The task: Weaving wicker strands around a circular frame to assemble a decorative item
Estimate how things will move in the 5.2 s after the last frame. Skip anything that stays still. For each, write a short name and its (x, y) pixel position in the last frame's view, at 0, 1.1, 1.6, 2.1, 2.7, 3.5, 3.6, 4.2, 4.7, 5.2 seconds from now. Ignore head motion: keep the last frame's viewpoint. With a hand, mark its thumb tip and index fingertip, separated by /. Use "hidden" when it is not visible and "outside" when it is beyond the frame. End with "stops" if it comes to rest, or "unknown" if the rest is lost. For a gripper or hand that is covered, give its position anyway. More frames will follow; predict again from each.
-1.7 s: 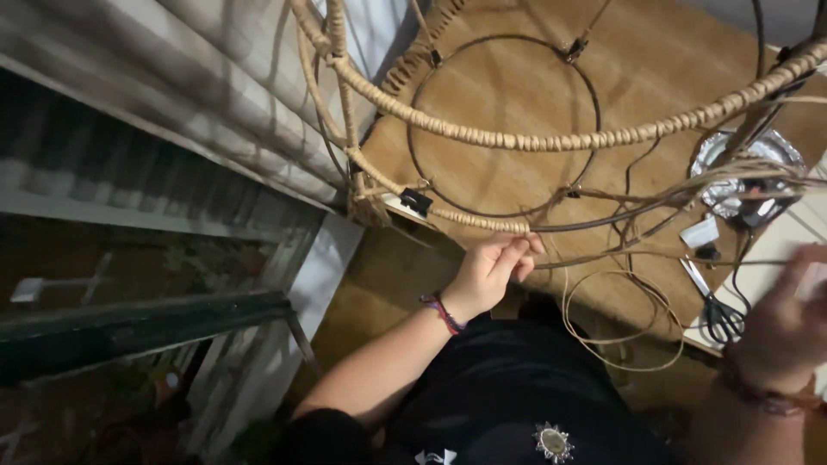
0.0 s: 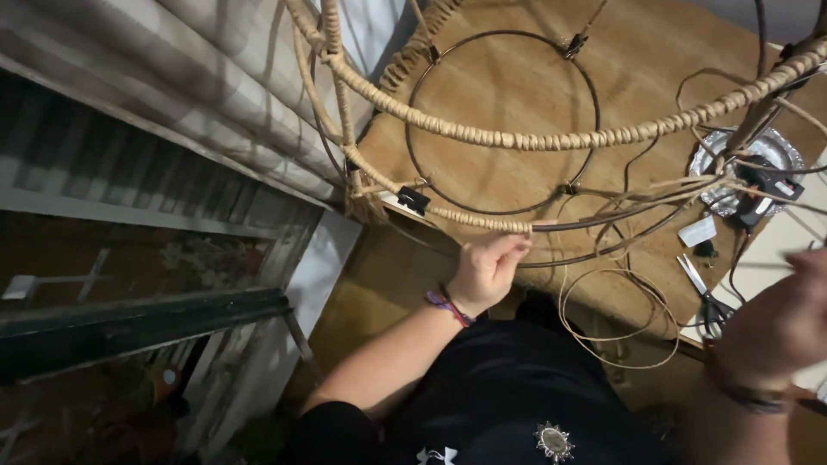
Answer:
long loose wicker strand: (620, 265) (615, 250) (614, 260) (613, 254) (598, 226) (625, 254) (619, 255) (586, 206) (612, 247) (608, 247)
round wicker-wrapped metal frame: (549, 142) (546, 159) (543, 150) (545, 158) (544, 152) (547, 146) (545, 144) (549, 156) stops
left hand: (523, 245)/(531, 240) (526, 246)/(551, 259) (539, 245)/(554, 242) (531, 240)/(550, 233) (572, 146)/(591, 96) (537, 250)/(563, 248) (535, 244)/(540, 232) (591, 165)/(586, 134) (526, 264)/(523, 257) (547, 246)/(566, 256)
right hand: (792, 260)/(775, 258) (589, 329)/(568, 339) outside/(811, 277) (742, 231)/(774, 260) (569, 218)/(550, 225) (708, 249)/(705, 269) (675, 252)/(701, 243) (573, 214)/(564, 209) (578, 302)/(574, 300) (674, 282)/(625, 272)

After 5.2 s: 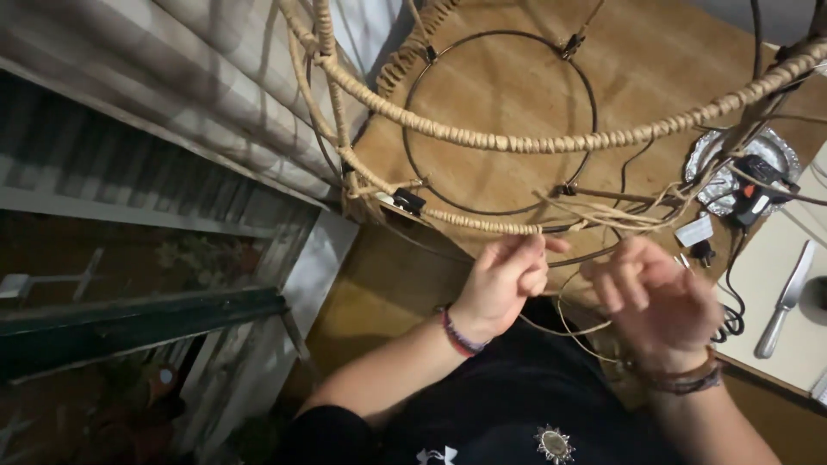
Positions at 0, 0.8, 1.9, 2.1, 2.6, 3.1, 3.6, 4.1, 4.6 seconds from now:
long loose wicker strand: (601, 239) (635, 216) (578, 190) (548, 205) (554, 236) (589, 248) (555, 203) (553, 247) (550, 247)
round wicker-wrapped metal frame: (543, 145) (535, 84) (527, 128) (534, 135) (522, 144) (534, 147) (534, 133) (522, 144) (523, 134)
left hand: (540, 239)/(559, 248) (509, 212)/(536, 218) (535, 147)/(534, 153) (577, 161)/(573, 145) (517, 250)/(525, 261) (524, 236)/(536, 242) (582, 179)/(579, 155) (514, 251)/(533, 241) (528, 224)/(529, 237)
right hand: (665, 274)/(617, 263) (712, 282)/(668, 302) (533, 211)/(536, 216) (528, 216)/(518, 211) (548, 298)/(539, 305) (651, 296)/(650, 296) (530, 217)/(542, 209) (554, 288)/(548, 287) (564, 240)/(553, 243)

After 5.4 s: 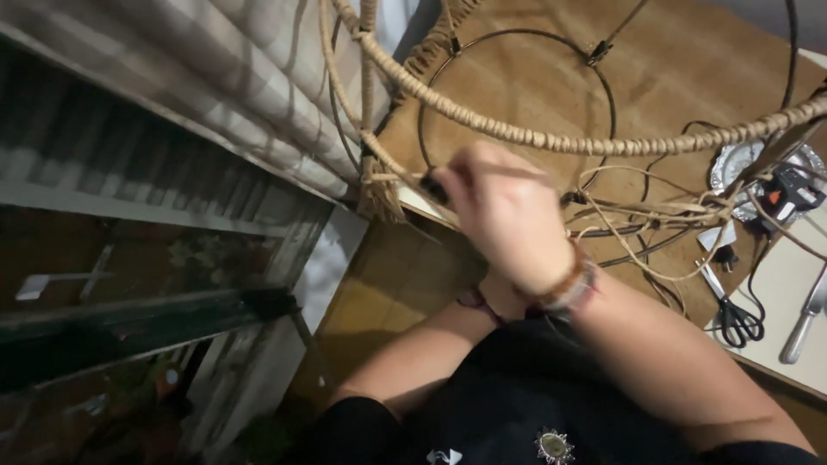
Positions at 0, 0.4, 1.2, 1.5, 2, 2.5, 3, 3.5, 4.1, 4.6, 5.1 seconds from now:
black binder clip: (433, 187) (567, 209) (559, 232) (556, 237) stops
long loose wicker strand: (620, 232) (600, 298) (622, 328) (623, 328) (644, 268) (638, 257) (641, 290) (629, 290) (635, 288) (631, 280) (655, 297)
round wicker-wrapped metal frame: (569, 143) (566, 151) (580, 153) (580, 152) (581, 148) (608, 155) stops
left hand: (562, 259)/(554, 249) (567, 247)/(573, 250) (569, 247)/(572, 246) (565, 249)/(561, 255) (538, 248)/(558, 233) (572, 195)/(583, 179) (582, 313)/(603, 304) (608, 351)/(644, 342) (611, 357)/(594, 346) (609, 339)/(592, 318) (538, 328)/(536, 333)
right hand: (442, 179)/(459, 172) (574, 221)/(592, 209) (569, 222)/(582, 218) (560, 247)/(580, 227) (780, 258)/(761, 256) (679, 271)/(700, 268) (684, 357)/(670, 354) (664, 366)/(637, 353) (669, 350)/(648, 330) (656, 363)/(663, 335) outside

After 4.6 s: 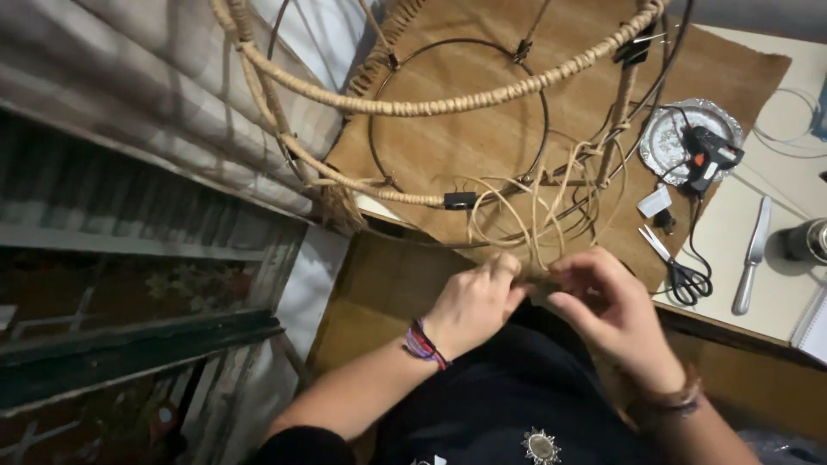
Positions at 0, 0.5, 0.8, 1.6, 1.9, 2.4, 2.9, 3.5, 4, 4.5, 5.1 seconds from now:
long loose wicker strand: (536, 232) (567, 248) (545, 239) (539, 253) (548, 256) (537, 245) (541, 233) (544, 244) (531, 244) (547, 231) (549, 250)
left hand: (528, 290)/(514, 275) (487, 302)/(487, 308) (532, 289)/(570, 285) (537, 301)/(528, 296) (546, 319)/(542, 322) (539, 294)/(567, 294) (529, 284)/(565, 294) (531, 319)/(529, 327) (506, 261)/(525, 258) (531, 322)/(532, 324) (525, 323)/(520, 334)
right hand: (560, 300)/(565, 274) (727, 302)/(693, 333) (564, 321)/(546, 284) (568, 302)/(558, 289) (583, 306)/(544, 294) (554, 328)/(551, 295) (563, 319)/(563, 311) (560, 313)/(537, 302) (567, 313)/(557, 291) (637, 285)/(587, 304) (635, 285)/(586, 289)

